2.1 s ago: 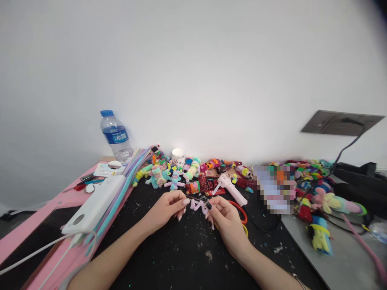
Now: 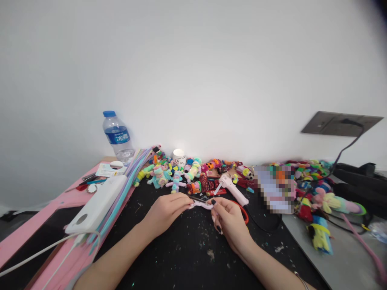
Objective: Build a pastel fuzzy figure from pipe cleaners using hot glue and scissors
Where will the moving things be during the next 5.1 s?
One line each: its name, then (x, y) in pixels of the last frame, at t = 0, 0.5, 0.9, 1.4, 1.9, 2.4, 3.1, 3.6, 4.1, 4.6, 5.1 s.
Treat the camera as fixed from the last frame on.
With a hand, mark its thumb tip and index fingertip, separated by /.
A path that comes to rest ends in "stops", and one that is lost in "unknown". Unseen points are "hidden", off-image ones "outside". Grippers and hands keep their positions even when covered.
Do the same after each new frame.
pale pink zigzag pipe cleaner: (201, 205) (192, 188) (180, 183) (172, 178) (174, 177) (182, 181) (195, 186) (195, 187) (197, 188) (202, 199) (202, 199)
scissors with red and yellow handles: (233, 208) (233, 208) (216, 209) (209, 212) (208, 212) (210, 211) (210, 209) (210, 211) (210, 216) (210, 217) (216, 208)
left hand: (189, 206)/(196, 204) (182, 191)/(185, 196) (178, 184)/(179, 184) (172, 179)/(172, 180) (173, 180)/(173, 177) (177, 184)/(177, 185) (190, 196)/(187, 199) (191, 198)/(187, 199) (189, 200)/(187, 200) (189, 199)/(184, 202) (185, 200)/(182, 196)
right hand: (212, 200)/(209, 204) (214, 204)/(211, 202) (233, 222)/(225, 210) (223, 225)/(220, 219) (211, 222)/(213, 215) (210, 219)/(216, 219) (211, 219)/(217, 220) (210, 220)/(217, 222) (208, 226)/(216, 234) (207, 224)/(219, 235) (212, 213)/(224, 222)

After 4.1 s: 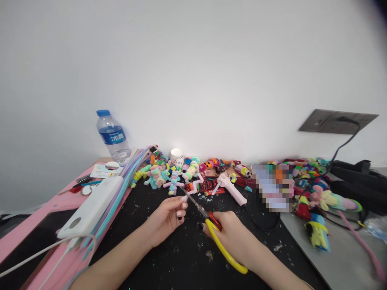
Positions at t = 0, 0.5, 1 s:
pale pink zigzag pipe cleaner: (194, 188) (200, 200) (200, 200)
scissors with red and yellow handles: (207, 217) (208, 217) (213, 208)
right hand: (206, 226)/(214, 234) (205, 225)/(217, 235) (210, 213)/(222, 222)

